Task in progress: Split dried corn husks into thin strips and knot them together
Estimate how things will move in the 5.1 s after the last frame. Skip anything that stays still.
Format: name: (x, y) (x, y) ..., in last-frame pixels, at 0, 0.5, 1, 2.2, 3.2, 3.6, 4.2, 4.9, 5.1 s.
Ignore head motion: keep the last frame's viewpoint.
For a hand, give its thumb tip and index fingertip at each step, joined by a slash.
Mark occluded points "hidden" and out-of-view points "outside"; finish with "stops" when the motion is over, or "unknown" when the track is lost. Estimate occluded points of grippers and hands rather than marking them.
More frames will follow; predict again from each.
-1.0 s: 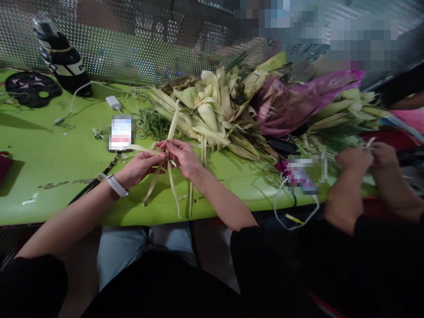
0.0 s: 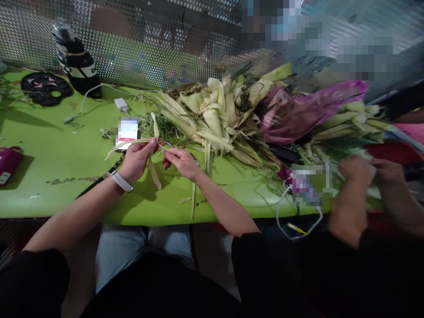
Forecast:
knotted bunch of pale corn husk strips: (158, 145) (158, 145) (162, 147) (164, 147) (168, 146) (164, 144) (155, 142) (165, 151) (166, 152)
left hand: (159, 141)/(161, 141) (158, 140)/(162, 142) (166, 149)/(168, 146) (158, 140)/(165, 148) (165, 146)/(166, 147) (164, 145)/(166, 147) (157, 141)/(157, 141) (160, 150)/(161, 150) (164, 149)/(164, 152)
right hand: (164, 152)/(164, 163) (155, 163)/(158, 165) (155, 164)/(156, 165) (171, 146)/(172, 149) (169, 147)/(167, 148) (175, 140)/(172, 142) (162, 160)/(159, 157) (167, 150)/(169, 150) (167, 149)/(169, 149)

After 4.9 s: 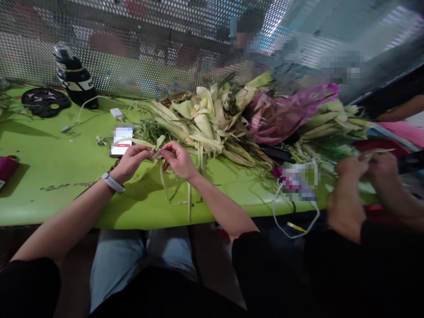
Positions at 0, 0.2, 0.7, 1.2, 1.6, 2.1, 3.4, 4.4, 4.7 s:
knotted bunch of pale corn husk strips: (158, 154) (159, 154) (155, 152) (161, 152) (161, 156) (162, 152) (151, 146) (160, 152) (160, 154)
left hand: (153, 153)/(154, 154) (156, 151)/(157, 155) (157, 151)/(154, 155) (157, 159)/(158, 157) (159, 161)/(157, 159) (161, 156)/(159, 148) (151, 147)/(150, 142) (158, 154)/(154, 151) (158, 157)/(150, 153)
right hand: (159, 151)/(162, 152) (159, 151)/(162, 152) (156, 165)/(151, 160) (157, 154)/(162, 152) (161, 155)/(164, 154) (164, 145)/(168, 148) (164, 155)/(167, 156) (190, 127)/(185, 126) (183, 135)/(183, 130)

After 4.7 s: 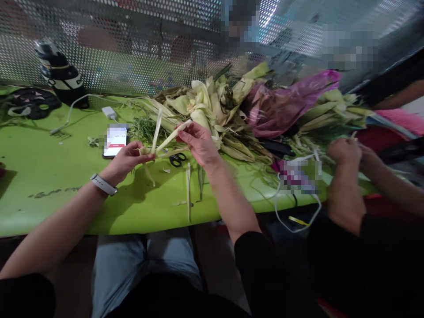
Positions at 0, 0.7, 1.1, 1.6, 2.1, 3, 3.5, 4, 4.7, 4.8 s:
knotted bunch of pale corn husk strips: (155, 154) (151, 157) (152, 162) (151, 163) (150, 162) (155, 158) (151, 145) stops
right hand: (178, 133)/(177, 128) (153, 160)/(153, 162) (153, 164)/(156, 167) (152, 163)/(155, 166) (152, 164)/(153, 165) (159, 156)/(153, 155) (165, 146)/(166, 151) (153, 155)/(159, 157) stops

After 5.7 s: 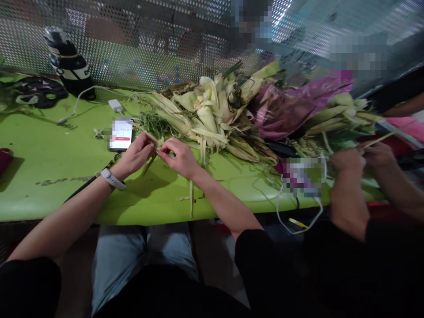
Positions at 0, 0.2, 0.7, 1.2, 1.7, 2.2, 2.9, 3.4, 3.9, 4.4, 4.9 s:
knotted bunch of pale corn husk strips: (157, 147) (160, 151) (168, 162) (166, 155) (163, 153) (162, 155) (158, 148) (153, 143) (151, 143) (162, 150) (166, 156)
left hand: (155, 146)/(155, 145) (159, 151)/(159, 149) (171, 167)/(170, 168) (169, 157)/(166, 160) (167, 153)/(164, 153) (168, 159)/(161, 163) (164, 150)/(160, 152) (159, 143)/(153, 151) (156, 137)/(157, 147) (166, 149)/(161, 161) (169, 156)/(167, 162)
right hand: (156, 152)/(163, 155) (161, 146)/(169, 151) (167, 138)/(177, 150) (169, 136)/(174, 151) (163, 144)/(173, 152) (164, 142)/(174, 150) (159, 155)/(165, 160) (171, 147)/(175, 152) (164, 157)/(170, 160) (165, 139)/(171, 150) (178, 127)/(179, 137)

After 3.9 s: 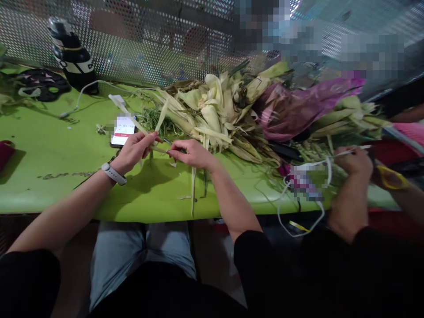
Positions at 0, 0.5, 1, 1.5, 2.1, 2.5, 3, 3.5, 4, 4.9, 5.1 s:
knotted bunch of pale corn husk strips: (154, 140) (165, 148) (169, 154) (158, 141) (155, 138) (155, 137) (163, 142) (156, 147) (158, 146) (159, 146) (160, 142)
left hand: (159, 134)/(160, 144) (169, 147)/(163, 159) (171, 154)/(169, 160) (162, 138)/(165, 142) (160, 136)/(163, 138) (159, 137)/(153, 134) (161, 139)/(158, 140) (154, 138)/(152, 144) (159, 139)/(156, 142) (148, 125)/(148, 131) unknown
right hand: (167, 154)/(172, 158) (168, 136)/(174, 148) (182, 124)/(182, 135) (153, 155)/(160, 155) (149, 170)/(157, 175) (156, 167)/(163, 171) (168, 137)/(171, 150) (157, 148)/(159, 153) (159, 148)/(162, 154) (161, 145)/(161, 149) (161, 145)/(162, 148)

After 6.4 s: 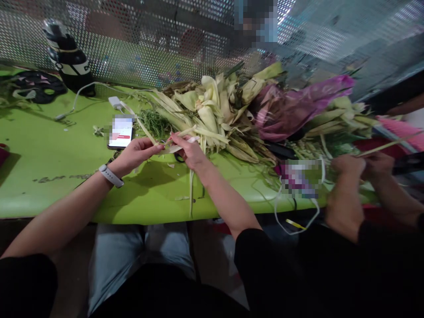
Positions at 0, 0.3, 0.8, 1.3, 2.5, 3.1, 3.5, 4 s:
knotted bunch of pale corn husk strips: (164, 147) (164, 152) (167, 166) (163, 154) (156, 143) (158, 142) (157, 143) (154, 141)
left hand: (165, 147)/(165, 151) (167, 155)/(164, 160) (173, 171)/(170, 179) (167, 148)/(165, 162) (163, 144)/(158, 148) (160, 141)/(160, 140) (160, 144)/(161, 141) (156, 138)/(157, 138)
right hand: (170, 133)/(169, 141) (194, 117)/(185, 124) (165, 146)/(161, 150) (177, 142)/(175, 158) (160, 154)/(166, 159) (152, 157)/(153, 158) (148, 160)/(151, 162) (149, 163)/(156, 168)

